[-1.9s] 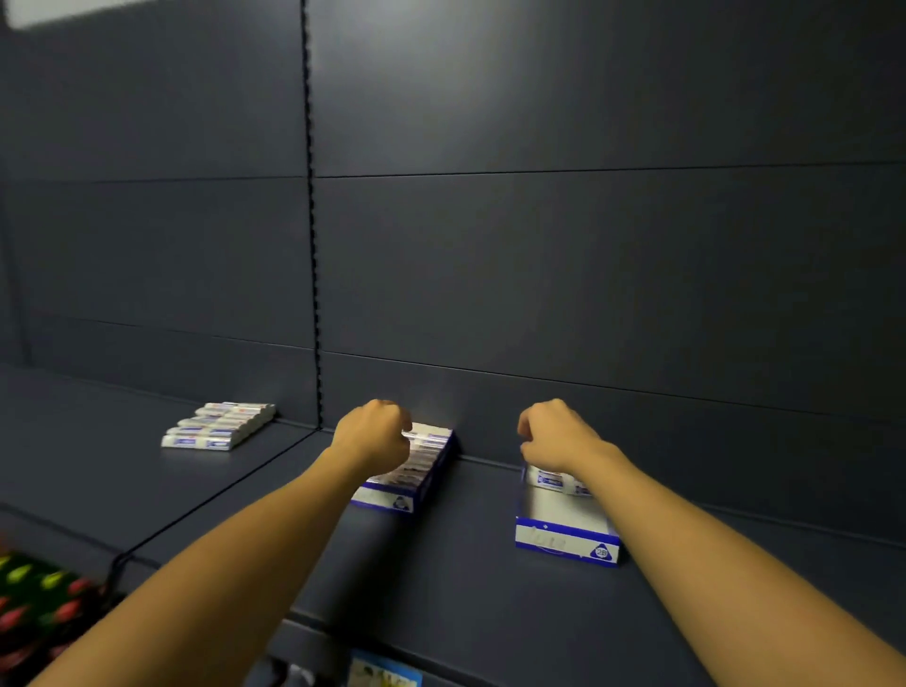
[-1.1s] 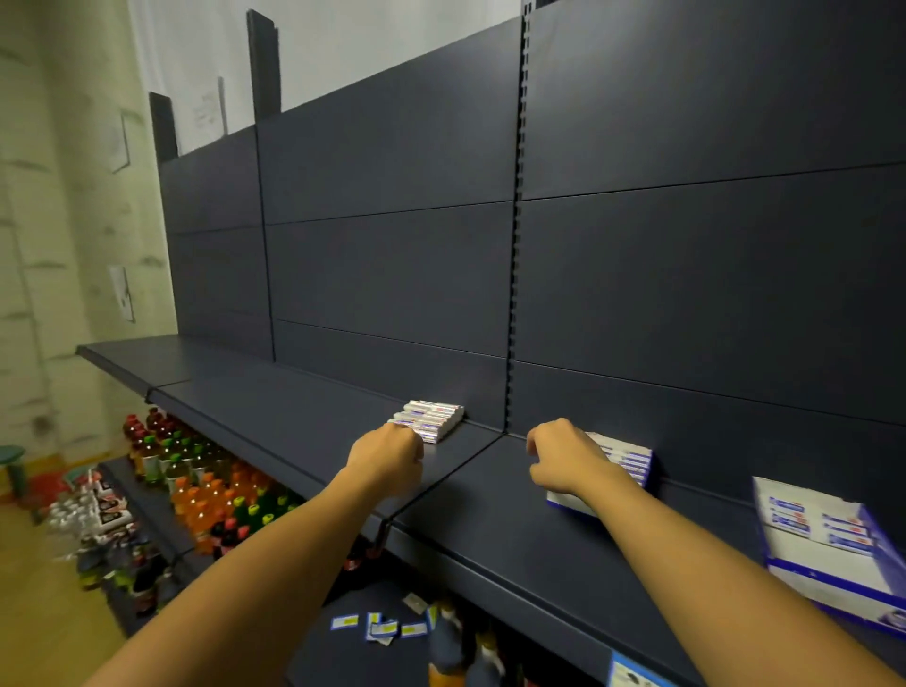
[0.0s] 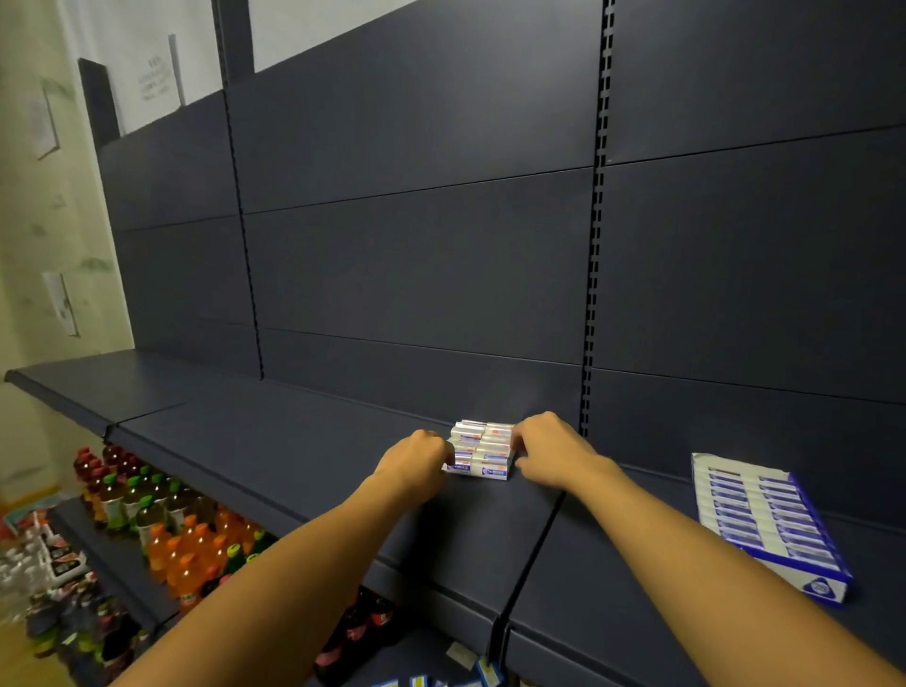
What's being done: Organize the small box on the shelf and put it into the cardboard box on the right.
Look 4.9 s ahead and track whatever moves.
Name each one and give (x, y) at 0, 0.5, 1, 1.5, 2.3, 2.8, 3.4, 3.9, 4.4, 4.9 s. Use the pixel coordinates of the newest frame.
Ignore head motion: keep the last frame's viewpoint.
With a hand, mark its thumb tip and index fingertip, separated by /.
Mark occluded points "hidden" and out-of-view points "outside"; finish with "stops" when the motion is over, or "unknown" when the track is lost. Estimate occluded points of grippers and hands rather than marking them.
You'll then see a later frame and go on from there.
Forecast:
small white and blue candy pack: (462, 469) (464, 471) (453, 466) (417, 433) (447, 461) (540, 484) (727, 590) outside outside outside
small white and blue candy pack: (491, 473) (491, 473) (489, 472) (481, 475) (512, 487) (644, 529) outside outside outside outside
left hand: (441, 468)/(450, 454) (457, 461)/(455, 454) (441, 463)/(449, 456) (416, 431)/(419, 424) (440, 453)/(448, 450) (531, 476)/(541, 478) (716, 579)/(720, 562) outside outside outside
right hand: (529, 457)/(519, 454) (529, 445)/(514, 441) (500, 456)/(488, 452) (486, 476)/(482, 468) (518, 485)/(511, 482) (652, 535)/(649, 525) outside outside outside outside

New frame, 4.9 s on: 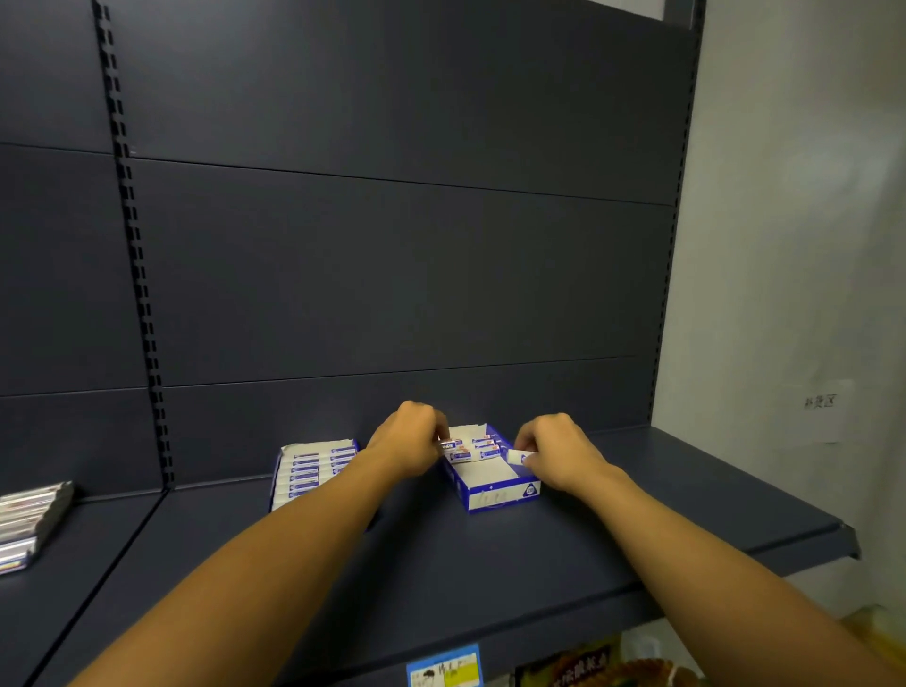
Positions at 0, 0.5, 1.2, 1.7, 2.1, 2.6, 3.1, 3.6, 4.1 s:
small white and blue candy pack: (450, 446) (458, 434) (465, 453) (466, 461) stops
small white and blue candy pack: (520, 458) (499, 433) (484, 439) (484, 440) (489, 442) (486, 447) (488, 453) (487, 459) (493, 460)
left hand: (439, 445)/(444, 435) (449, 434)/(454, 427) (461, 450)/(462, 445) (459, 449)/(462, 442) (460, 448)/(454, 437) (418, 442)/(422, 432) (416, 444)/(419, 435) (417, 452)/(421, 441) (428, 454)/(431, 444)
right hand: (523, 460)/(517, 447) (499, 439)/(494, 429) (488, 445)/(481, 439) (488, 443)/(482, 437) (491, 444)/(484, 439) (485, 445)/(478, 437) (486, 446)/(479, 439) (484, 450)/(487, 444) (494, 453)/(489, 447)

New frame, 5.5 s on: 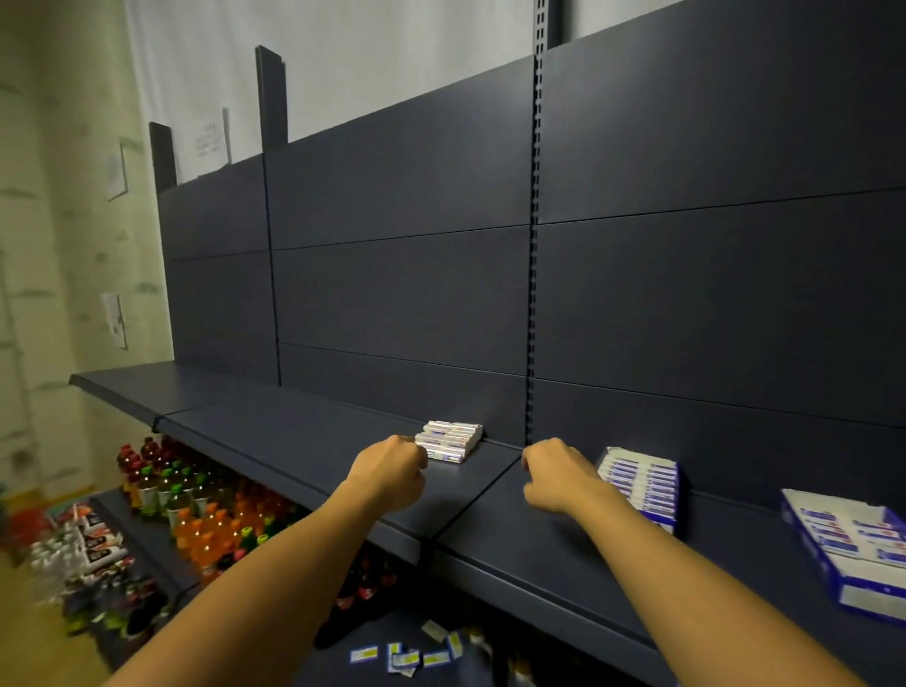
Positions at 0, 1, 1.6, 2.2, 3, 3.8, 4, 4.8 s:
small white and blue candy pack: (430, 453) (430, 453) (430, 454) (403, 426) (383, 434) (464, 464) (496, 480) (643, 572)
small white and blue candy pack: (452, 458) (452, 458) (452, 458) (442, 456) (443, 460) (521, 496) (566, 519) outside
left hand: (413, 465)/(422, 457) (395, 450)/(409, 443) (419, 449)/(423, 442) (396, 423)/(397, 419) (374, 429)/(379, 426) (445, 454)/(453, 456) (477, 469)/(482, 469) (613, 553)/(628, 552)
right hand: (539, 481)/(534, 471) (472, 447)/(471, 444) (479, 441)/(475, 441) (447, 449)/(443, 445) (441, 459)/(443, 453) (514, 494)/(515, 491) (553, 520)/(559, 516) outside

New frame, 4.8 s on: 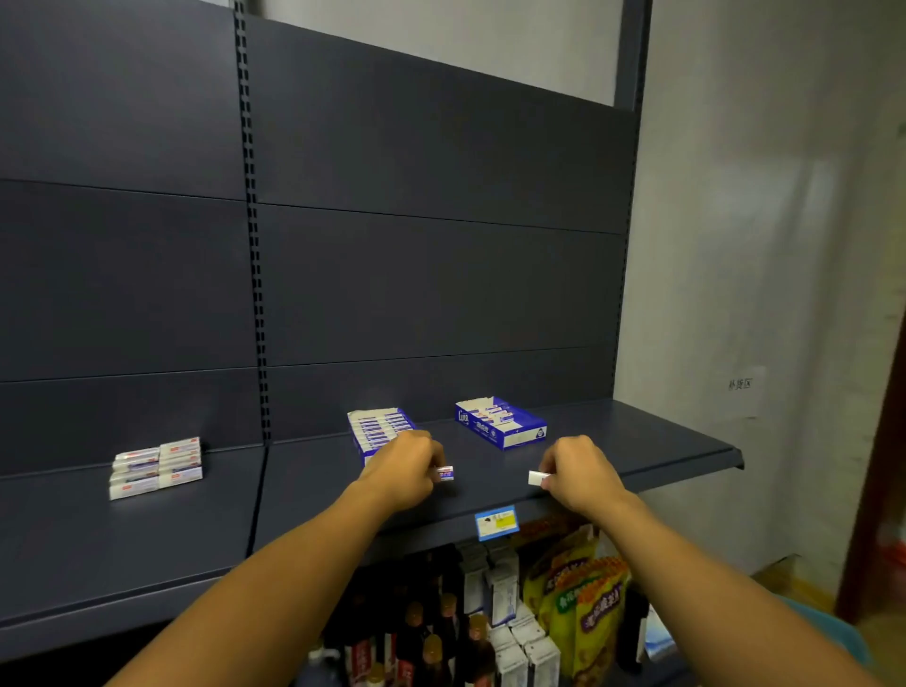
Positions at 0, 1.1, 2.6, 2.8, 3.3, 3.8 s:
small white and blue candy pack: (444, 473) (473, 416) (490, 396) (490, 401) (494, 422) (495, 426)
small white and blue candy pack: (538, 479) (538, 421) (504, 398) stops
left hand: (430, 469)/(436, 464) (468, 413)/(471, 406) (482, 397)/(485, 392) (484, 402)/(485, 396) (488, 417)/(488, 414) (487, 417)/(482, 410)
right hand: (541, 480)/(543, 475) (540, 422)/(540, 418) (503, 401)/(499, 397) stops

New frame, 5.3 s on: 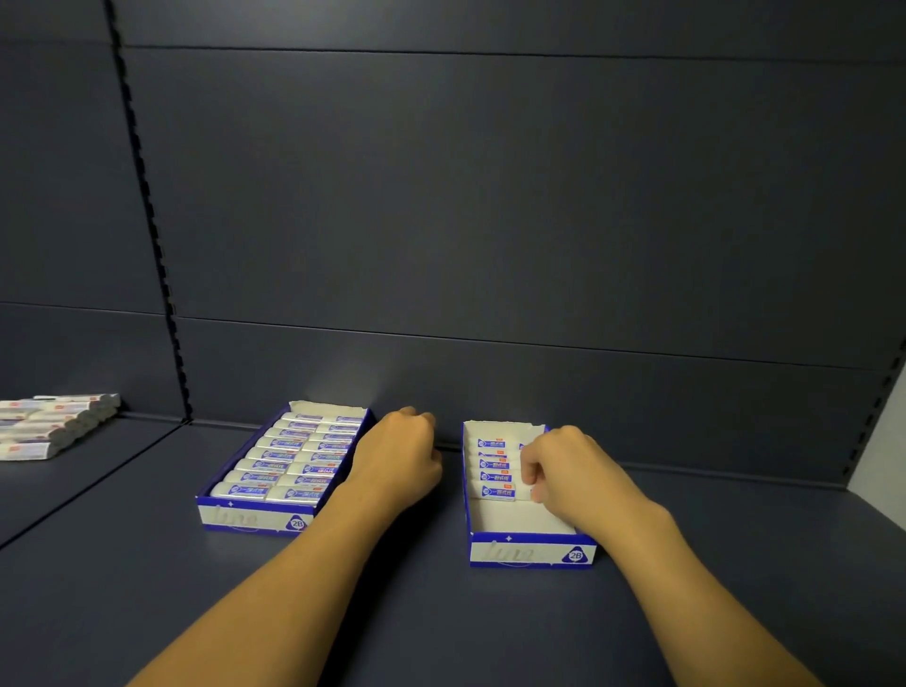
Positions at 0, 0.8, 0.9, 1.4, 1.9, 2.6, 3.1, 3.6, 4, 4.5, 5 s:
small white and blue candy pack: (525, 492) (533, 503) (534, 504) (540, 513) hidden hidden hidden hidden hidden hidden hidden
small white and blue candy pack: hidden outside outside outside outside outside outside outside outside outside (72, 484)
small white and blue candy pack: hidden (25, 452) (25, 452) (25, 452) (25, 452) (25, 452) (1, 452) outside outside (22, 452) (121, 505)
left hand: (428, 442)/(426, 432) (244, 440)/(245, 445) (187, 448)/(185, 457) outside outside outside outside outside outside outside (42, 503)/(48, 483)
right hand: (528, 483)/(526, 478) (432, 451)/(422, 416) (399, 453)/(393, 425) (161, 485)/(186, 457) (23, 506)/(40, 485) (29, 444)/(39, 427) (26, 437)/(6, 437) (4, 456)/outside outside (3, 480)/(15, 454) (93, 529)/(118, 503)

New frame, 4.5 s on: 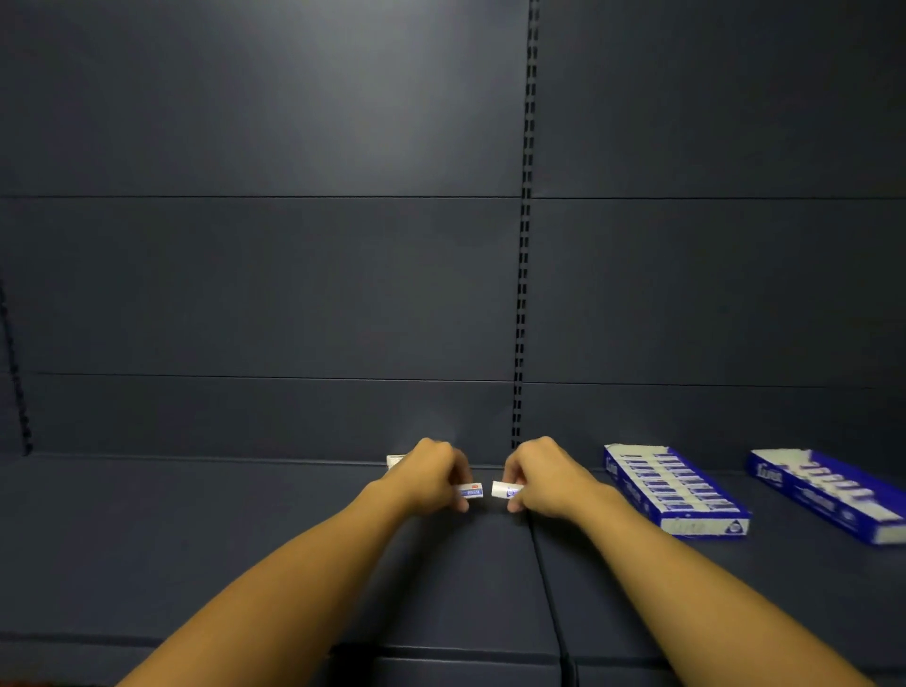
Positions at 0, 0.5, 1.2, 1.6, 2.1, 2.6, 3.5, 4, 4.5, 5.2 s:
small white and blue candy pack: (469, 490) (578, 509) (768, 540) (885, 553) (883, 516) (852, 468) (842, 496) (840, 507) (843, 510) (834, 512)
small white and blue candy pack: (505, 490) (638, 519) (895, 582) outside outside outside (855, 493) (852, 497) (860, 501) (854, 509)
left hand: (460, 507)/(464, 489) (570, 524)/(569, 508) (762, 553)/(757, 536) (885, 563)/(868, 543) (884, 524)/(872, 511) (854, 474)/(845, 465) (842, 492)/(834, 483) (820, 488)/(809, 480) (827, 492)/(816, 487) (754, 464)/(745, 460)
right hand: (513, 511)/(508, 492) (642, 536)/(639, 517) outside/(905, 585) outside outside outside/(905, 472) (865, 490)/(848, 481) (862, 488)/(840, 478) (866, 491)/(852, 480) (864, 503)/(852, 492)

